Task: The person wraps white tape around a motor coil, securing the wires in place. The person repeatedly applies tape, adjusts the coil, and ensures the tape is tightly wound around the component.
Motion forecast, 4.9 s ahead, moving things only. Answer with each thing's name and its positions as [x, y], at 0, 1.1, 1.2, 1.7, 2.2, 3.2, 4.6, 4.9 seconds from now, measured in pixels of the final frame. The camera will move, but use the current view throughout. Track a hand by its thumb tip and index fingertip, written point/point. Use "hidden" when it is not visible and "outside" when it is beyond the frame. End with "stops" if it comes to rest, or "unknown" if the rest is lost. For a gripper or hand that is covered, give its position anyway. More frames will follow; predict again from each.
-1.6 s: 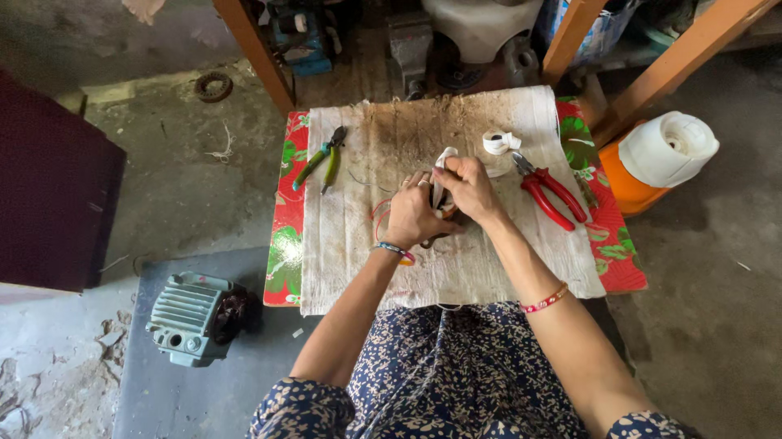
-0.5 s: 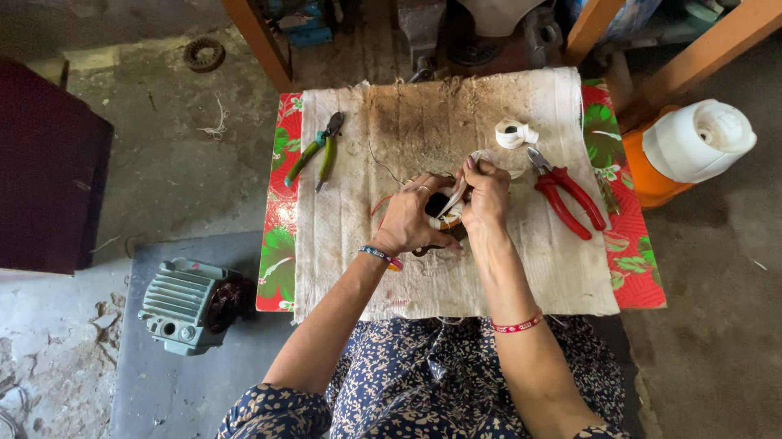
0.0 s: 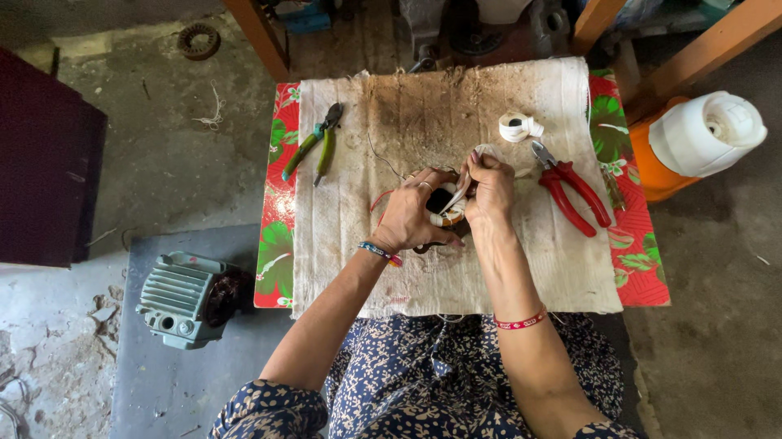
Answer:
white tape strip: [461, 189] [463, 167] [463, 171] [462, 175] [453, 177] [460, 193] [480, 226] [488, 219]
left hand: [458, 243]/[453, 180] [452, 209]/[447, 188] [450, 204]/[444, 191] [451, 201]/[446, 201] [447, 193]/[443, 195] [435, 184]/[432, 180] stops
right hand: [469, 155]/[466, 161] [461, 156]/[459, 166] [461, 158]/[460, 168] [460, 165]/[456, 173] [448, 204]/[454, 174] [473, 200]/[478, 201] [509, 232]/[509, 226] [527, 240]/[535, 233]

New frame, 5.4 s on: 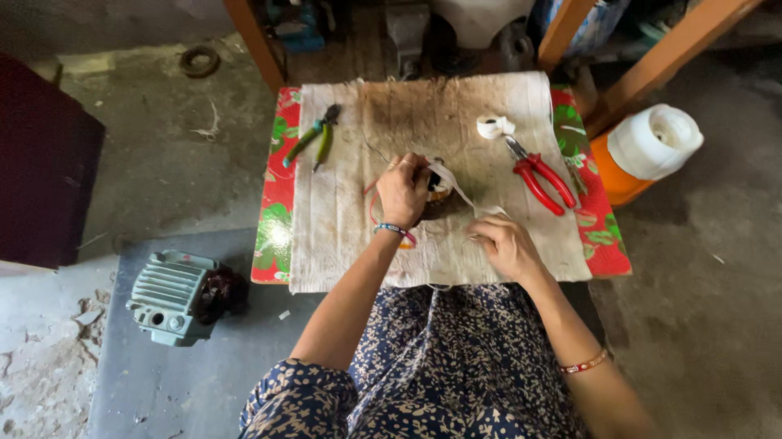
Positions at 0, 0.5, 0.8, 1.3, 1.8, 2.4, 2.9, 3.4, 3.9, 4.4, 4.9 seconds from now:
white tape strip: [462, 195] [463, 192] [459, 188] [451, 178] [447, 170] [445, 172] [444, 170] [447, 174] [441, 184] [444, 206] [453, 204]
left hand: [426, 169]/[422, 164] [426, 166]/[423, 163] [428, 166]/[423, 162] [425, 161]/[422, 158] [426, 163]/[422, 160] [427, 164]/[422, 161] [428, 162]/[423, 160] [431, 171]/[427, 167] [438, 190]/[432, 181] [426, 214]/[428, 205] [437, 214]/[439, 208]
right hand: [480, 235]/[471, 229] [480, 225]/[483, 224] [472, 206]/[476, 206] [458, 206]/[458, 199] [451, 207]/[451, 199] [454, 205]/[449, 201] [456, 202]/[452, 197] [444, 207]/[446, 201] [435, 210]/[459, 200] [426, 181]/[427, 174] [431, 186]/[420, 187]

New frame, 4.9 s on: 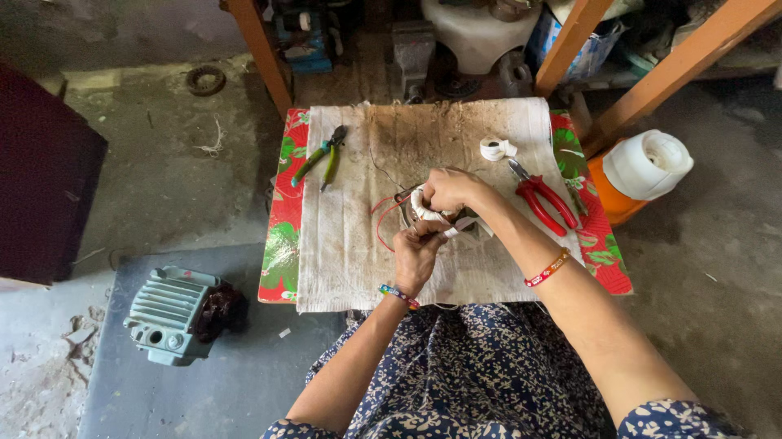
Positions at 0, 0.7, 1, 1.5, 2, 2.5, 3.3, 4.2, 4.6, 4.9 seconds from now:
white tape strip: [462, 224] [447, 232] [467, 233] [462, 235] [452, 169] [455, 155] [445, 210] [440, 216] [446, 219] [444, 206]
right hand: [440, 206]/[428, 207] [441, 193]/[436, 193] [443, 206]/[432, 199] [452, 204]/[442, 200] [467, 116]/[462, 120] [480, 104]/[472, 88] [450, 206]/[441, 206] [451, 211]/[445, 209] [448, 212]/[446, 207] [440, 198]/[445, 192]

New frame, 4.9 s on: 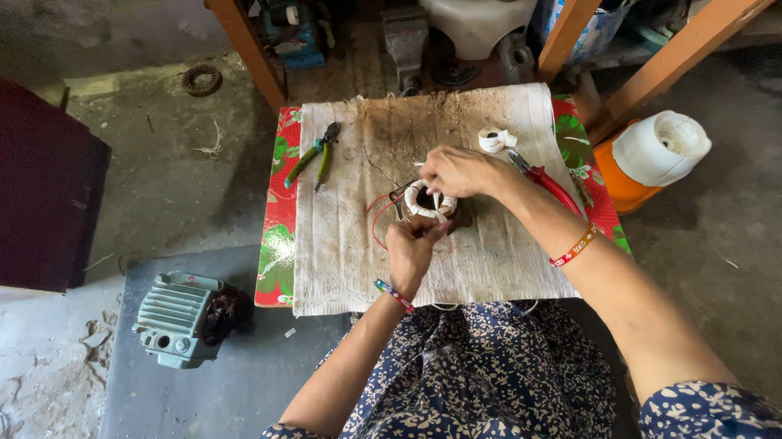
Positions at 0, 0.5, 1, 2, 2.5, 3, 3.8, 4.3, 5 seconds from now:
white tape strip: [436, 200] [440, 160] [439, 159] [437, 170] [434, 177] [432, 169] [443, 190] [442, 178] [429, 180]
left hand: [447, 224]/[440, 229] [442, 231]/[433, 228] [436, 180]/[435, 165] [448, 165]/[449, 165] [448, 167]/[434, 181] [439, 153]/[420, 174] [453, 220]/[439, 204] [449, 230]/[439, 220] [451, 219]/[432, 215]
right hand: [432, 192]/[437, 185] [441, 140]/[447, 136] [439, 153]/[443, 144] [447, 190]/[447, 179] [438, 207]/[436, 198] [442, 185]/[437, 184] [443, 168]/[443, 173] [450, 183]/[448, 184] [429, 158]/[429, 171]

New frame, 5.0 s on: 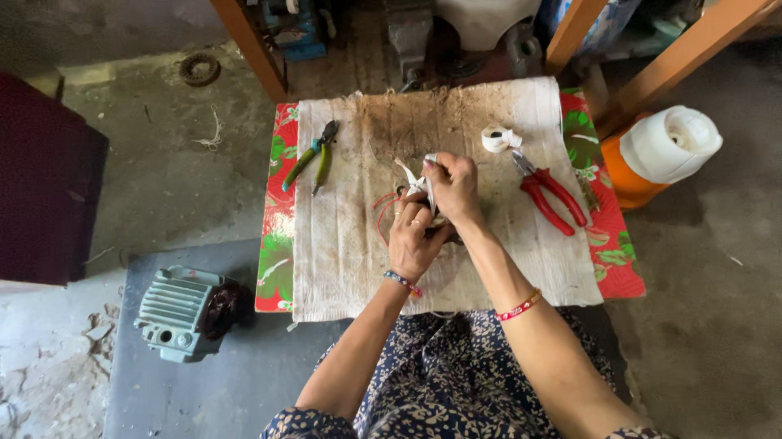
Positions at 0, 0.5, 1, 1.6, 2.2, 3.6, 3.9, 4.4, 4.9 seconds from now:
white tape strip: [428, 183] [433, 186] [429, 183] [434, 168] [436, 179] [488, 219] [495, 229] [478, 207] [449, 188]
left hand: [450, 226]/[430, 221] [450, 228]/[430, 226] [432, 203]/[421, 194] [437, 200]/[429, 199] [439, 196]/[431, 190] [432, 181]/[429, 174] stops
right hand: [428, 160]/[429, 173] [433, 160]/[433, 173] [423, 173]/[425, 177] [433, 182]/[434, 175] [443, 208]/[436, 194] [547, 272]/[534, 264] [547, 298]/[541, 288] [534, 244]/[515, 230] [461, 222]/[457, 212]

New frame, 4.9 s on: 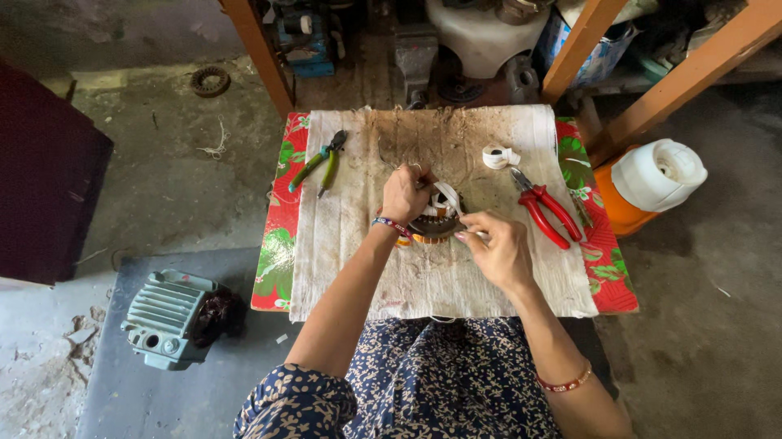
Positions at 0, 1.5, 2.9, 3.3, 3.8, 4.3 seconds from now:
right hand: [462, 229]/[458, 219] [423, 217]/[416, 206] [428, 228]/[414, 206] [461, 227]/[460, 221] [450, 234]/[459, 239] [443, 234]/[446, 235]

